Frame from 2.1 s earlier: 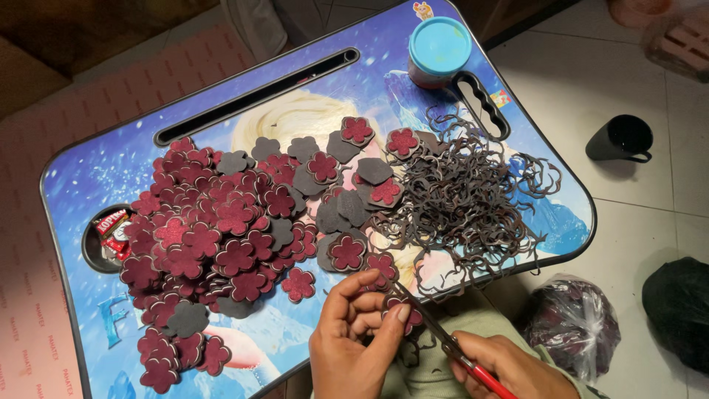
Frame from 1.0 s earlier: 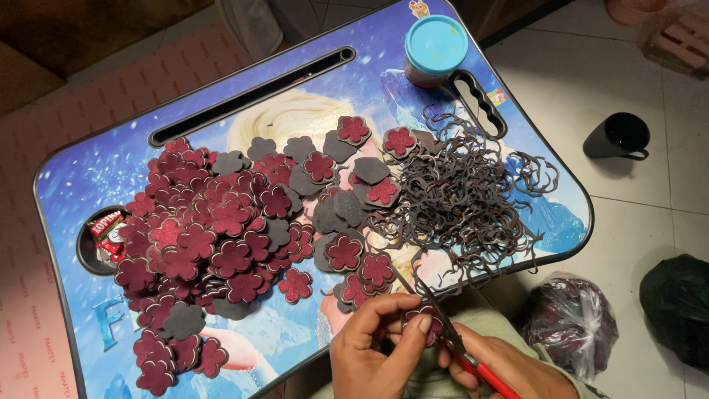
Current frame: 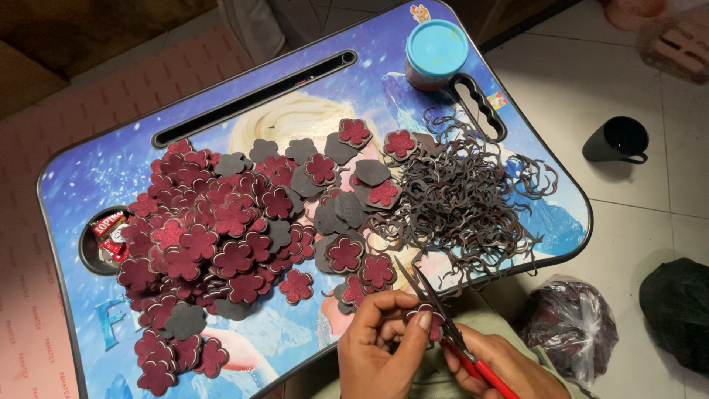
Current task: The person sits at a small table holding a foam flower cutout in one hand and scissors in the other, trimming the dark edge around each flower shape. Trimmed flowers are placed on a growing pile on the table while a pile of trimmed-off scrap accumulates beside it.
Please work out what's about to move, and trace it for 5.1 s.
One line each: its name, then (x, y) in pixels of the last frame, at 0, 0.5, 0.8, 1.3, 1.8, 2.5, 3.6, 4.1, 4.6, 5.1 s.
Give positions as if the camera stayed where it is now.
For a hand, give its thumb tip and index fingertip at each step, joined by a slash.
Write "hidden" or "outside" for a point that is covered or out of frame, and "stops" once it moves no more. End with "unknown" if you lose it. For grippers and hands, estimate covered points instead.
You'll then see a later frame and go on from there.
red-handled scissors: (452, 335) (463, 342) (463, 348) (464, 337) (464, 324) (465, 332) (460, 334) (454, 345) stops
maroon foam flower cutout: (425, 323) (430, 325) (424, 328) (413, 321) (415, 306) (431, 307) (420, 304) (411, 314) (432, 328) (432, 328)
left hand: (422, 320)/(414, 301) (427, 320)/(418, 299) (420, 324)/(412, 303) (411, 319)/(399, 292) (418, 310)/(405, 281) (435, 316)/(411, 279) (422, 312)/(395, 277) (411, 321)/(387, 286) (434, 334)/(420, 307) (433, 334)/(421, 310)
right hand: (494, 392)/(444, 332) (474, 389)/(455, 364) (469, 391)/(475, 385) (492, 386)/(472, 371) (467, 361)/(454, 347) (461, 364)/(450, 347) (468, 365)/(468, 361) (468, 378)/(468, 370) (453, 374)/(440, 356) (458, 383)/(444, 358)

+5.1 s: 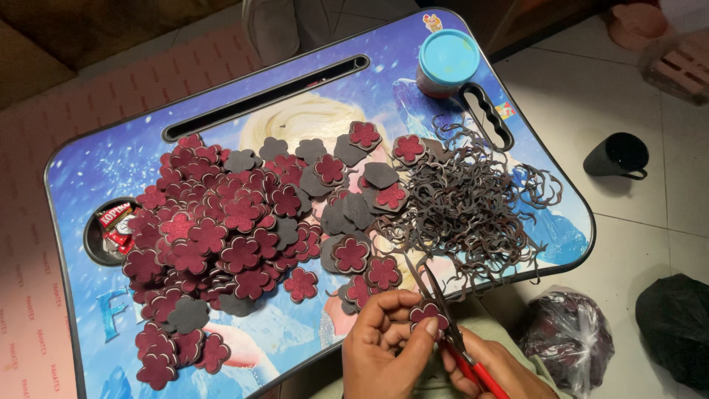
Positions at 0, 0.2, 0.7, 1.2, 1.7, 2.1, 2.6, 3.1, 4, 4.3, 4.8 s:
red-handled scissors: (453, 338) (453, 338) (455, 345) (450, 343) (449, 344) (451, 348) (452, 350) (451, 354) (451, 344) stops
maroon foam flower cutout: (429, 319) (426, 319) (417, 318) (413, 319) (410, 319) (406, 316) (402, 314) (397, 318) (427, 326) stops
left hand: (430, 326)/(417, 299) (427, 326)/(416, 300) (417, 325)/(405, 296) (421, 322)/(403, 290) (416, 324)/(395, 287) (407, 321)/(387, 284) (401, 318)/(380, 286) (394, 317)/(376, 293) (424, 328)/(414, 306) stops
right hand: (455, 380)/(439, 354) (457, 381)/(442, 366) (455, 381)/(440, 364) (451, 392)/(441, 369) (452, 385)/(450, 377) (454, 388)/(461, 382) (462, 385)/(472, 384) (462, 383)/(471, 380) (459, 393)/(433, 330) (468, 395)/(435, 333) (460, 389)/(437, 332)

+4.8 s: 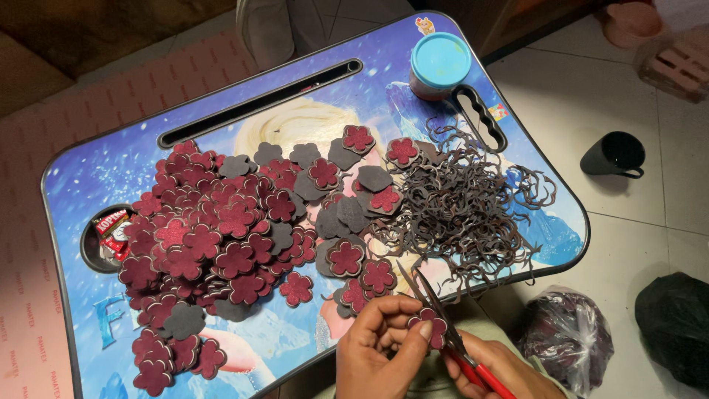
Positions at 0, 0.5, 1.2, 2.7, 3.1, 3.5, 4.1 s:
red-handled scissors: (454, 342) (453, 345) (450, 335) (450, 311) (452, 304) (449, 306) (450, 312)
maroon foam flower cutout: (428, 328) (420, 330) (389, 305) (354, 267) (347, 268) (268, 223) (268, 223)
maroon foam flower cutout: (357, 295) (357, 295) (357, 295) (357, 295) (357, 295) (357, 295) (363, 268)
left hand: (425, 328)/(417, 306) (415, 326)/(414, 308) (392, 311)/(375, 290) (309, 293)/(316, 253) (316, 289)/(311, 251) (280, 239)/(237, 206) (379, 273)/(373, 258)
right hand: (465, 389)/(440, 333) (460, 389)/(460, 379) (461, 378)/(440, 349) (478, 351)/(447, 350) (479, 344)/(447, 341) (476, 346)/(446, 343) (477, 350)/(440, 335)

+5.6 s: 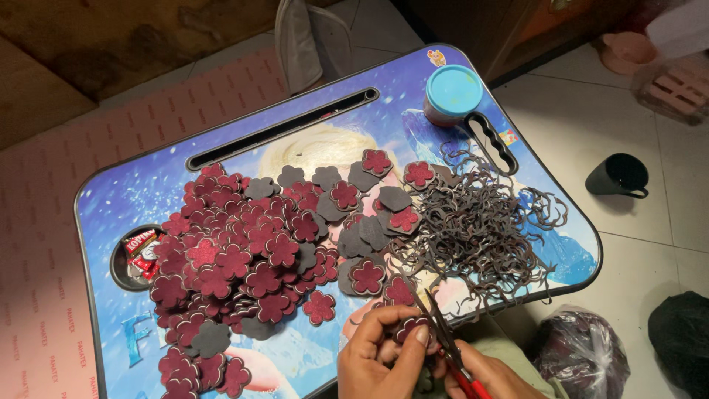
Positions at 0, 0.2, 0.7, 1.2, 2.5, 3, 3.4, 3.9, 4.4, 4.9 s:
red-handled scissors: (452, 355) (451, 356) (454, 355) (452, 357) (460, 355) (460, 356) (459, 359) (460, 367) (457, 368) (453, 371)
maroon foam flower cutout: (415, 334) (420, 336) (421, 332) (416, 329) (435, 332) (434, 333) (431, 333) (425, 335) (427, 342) (417, 341)
left hand: (419, 332)/(415, 312) (426, 337)/(416, 317) (416, 336)/(414, 306) (418, 332)/(405, 313) (438, 341)/(414, 333) (438, 343)/(414, 337) (433, 343)/(410, 336) (427, 339)/(405, 330) (430, 348)/(409, 336) (420, 345)/(404, 328)
right hand: (449, 393)/(430, 355) (450, 390)/(429, 356) (450, 390)/(440, 365) (449, 390)/(439, 372) (454, 393)/(432, 329) (459, 391)/(435, 335) (461, 388)/(443, 379) outside/(444, 372) outside/(441, 389) outside/(430, 361)

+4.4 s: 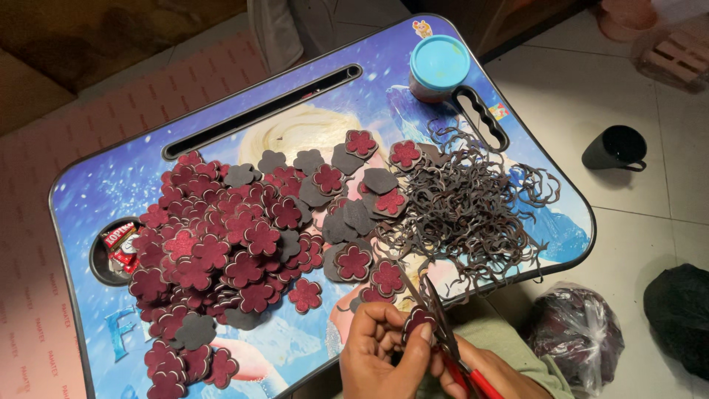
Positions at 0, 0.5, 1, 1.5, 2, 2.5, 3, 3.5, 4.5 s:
red-handled scissors: (451, 349) (447, 352) (440, 356) (439, 362) (441, 354) stops
maroon foam flower cutout: (420, 326) (410, 324) (399, 324) (393, 324) (410, 330) (427, 338) (431, 338) (428, 342) (420, 341)
left hand: (423, 331)/(402, 320) (413, 329)/(398, 313) (395, 328)/(390, 308) (388, 325)/(377, 308) (406, 329)/(391, 316) (427, 339)/(409, 319) (432, 339)/(412, 324) (429, 340)/(412, 325) (424, 341)/(411, 321)
right hand: (451, 382)/(436, 370) (449, 395)/(424, 343) outside/(445, 388) outside/(451, 390) outside/(423, 364) (455, 391)/(419, 335) (450, 387)/(420, 336) (446, 391)/(424, 323) (448, 392)/(419, 336)

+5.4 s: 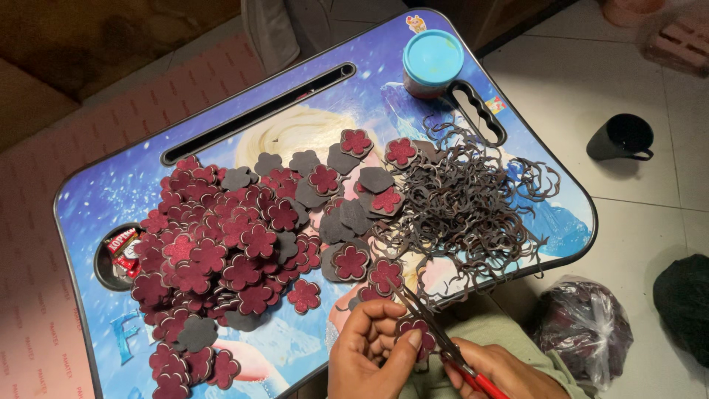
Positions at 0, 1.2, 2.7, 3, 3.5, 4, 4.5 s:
maroon foam flower cutout: (417, 336) (413, 333) (399, 323) (409, 326) (423, 332) stops
left hand: (414, 336)/(402, 313) (415, 331)/(397, 312) (395, 324)/(370, 295) (401, 325)/(380, 299) (419, 333)/(404, 308) (427, 334)/(411, 311) (420, 331)/(408, 310)
right hand: outside/(427, 347) outside/(426, 345) outside/(472, 389) outside/(436, 375) outside/(432, 354) (462, 394)/(430, 344) outside/(435, 340)

